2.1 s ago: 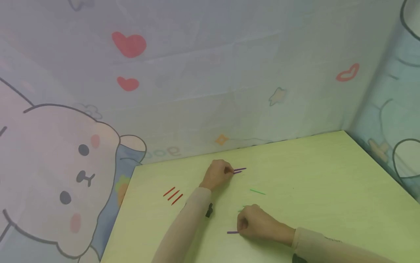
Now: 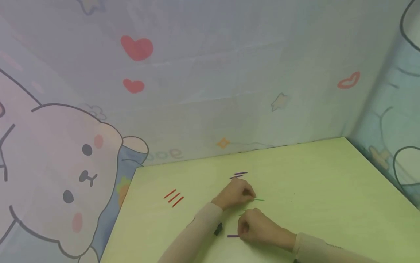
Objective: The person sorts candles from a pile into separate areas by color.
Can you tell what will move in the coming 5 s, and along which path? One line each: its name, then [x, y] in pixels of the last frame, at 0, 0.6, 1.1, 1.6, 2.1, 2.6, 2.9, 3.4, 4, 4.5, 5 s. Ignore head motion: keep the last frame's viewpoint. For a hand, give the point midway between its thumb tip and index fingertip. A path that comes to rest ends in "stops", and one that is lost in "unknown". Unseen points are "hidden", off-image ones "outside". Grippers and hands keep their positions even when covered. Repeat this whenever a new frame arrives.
purple candle: [234, 236] [234, 236] [234, 237] [253, 235] [279, 186] [260, 168] [248, 168] [240, 174] stops
right hand: [239, 229] [238, 228] [239, 229] [256, 229] [279, 186] [260, 168] [249, 167] [240, 171] [238, 172] [239, 172] [243, 170]

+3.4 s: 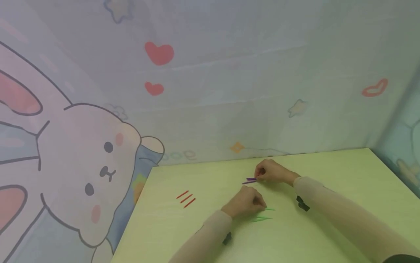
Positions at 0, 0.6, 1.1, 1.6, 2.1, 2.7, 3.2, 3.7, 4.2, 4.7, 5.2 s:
green candle: [259, 221] [259, 221] [259, 221] [259, 221] [259, 221] [259, 221] [259, 221] [259, 221] [262, 228] [264, 228] [271, 233]
right hand: [253, 176] [251, 177] [252, 177] [257, 175] [264, 172] [266, 193] [261, 213] [262, 217] [263, 213] [263, 214] [269, 215]

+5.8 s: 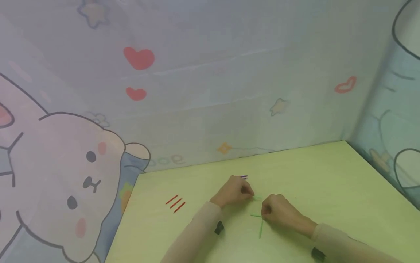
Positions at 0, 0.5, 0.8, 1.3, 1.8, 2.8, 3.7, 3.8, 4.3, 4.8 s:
green candle: [257, 197] [260, 182] [265, 178] [281, 183] [286, 188] [294, 192] stops
left hand: [249, 192] [252, 178] [257, 173] [273, 177] [277, 181] [285, 183] [288, 184] [288, 184] [289, 184] [287, 180]

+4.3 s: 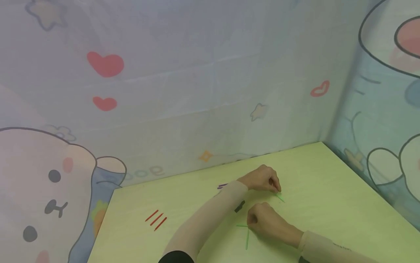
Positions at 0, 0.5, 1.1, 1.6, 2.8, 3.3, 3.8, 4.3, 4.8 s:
green candle: [242, 226] [243, 226] [243, 227] [243, 226] [245, 226] [243, 225] [244, 225] [243, 224] [252, 200]
green candle: [247, 240] [247, 240] [247, 240] [247, 240] hidden [238, 233] stops
left hand: [273, 188] [270, 184] [249, 178] [228, 199] [240, 230] [230, 230] stops
right hand: [246, 220] [246, 220] [245, 221] [245, 220] [244, 220] [244, 220] [245, 220] [245, 219] [252, 199]

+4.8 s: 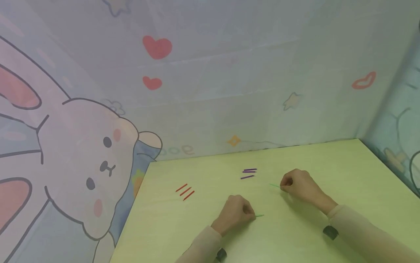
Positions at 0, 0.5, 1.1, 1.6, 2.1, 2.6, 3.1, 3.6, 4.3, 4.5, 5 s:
green candle: [276, 186] [294, 177] [302, 182] [302, 183] [301, 182] [303, 184] stops
green candle: [259, 216] [259, 216] [258, 216] [258, 215] [258, 216] [258, 215] [258, 215] [259, 215] [262, 205] [268, 194] [288, 193]
left hand: [250, 211] [250, 212] [249, 213] [250, 212] [249, 212] [250, 212] [250, 212] [250, 211] [254, 201] [260, 191] [278, 188]
right hand: [276, 186] [293, 179] [300, 182] [300, 184] [298, 183] [290, 185] [282, 208] [283, 227] stops

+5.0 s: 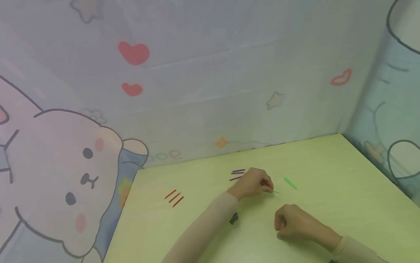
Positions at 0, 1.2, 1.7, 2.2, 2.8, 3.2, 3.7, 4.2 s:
green candle: [276, 192] [295, 192] [295, 190] stops
left hand: [267, 188] [286, 187] [284, 186] [279, 182] [258, 172] [236, 173] [217, 191] [221, 210]

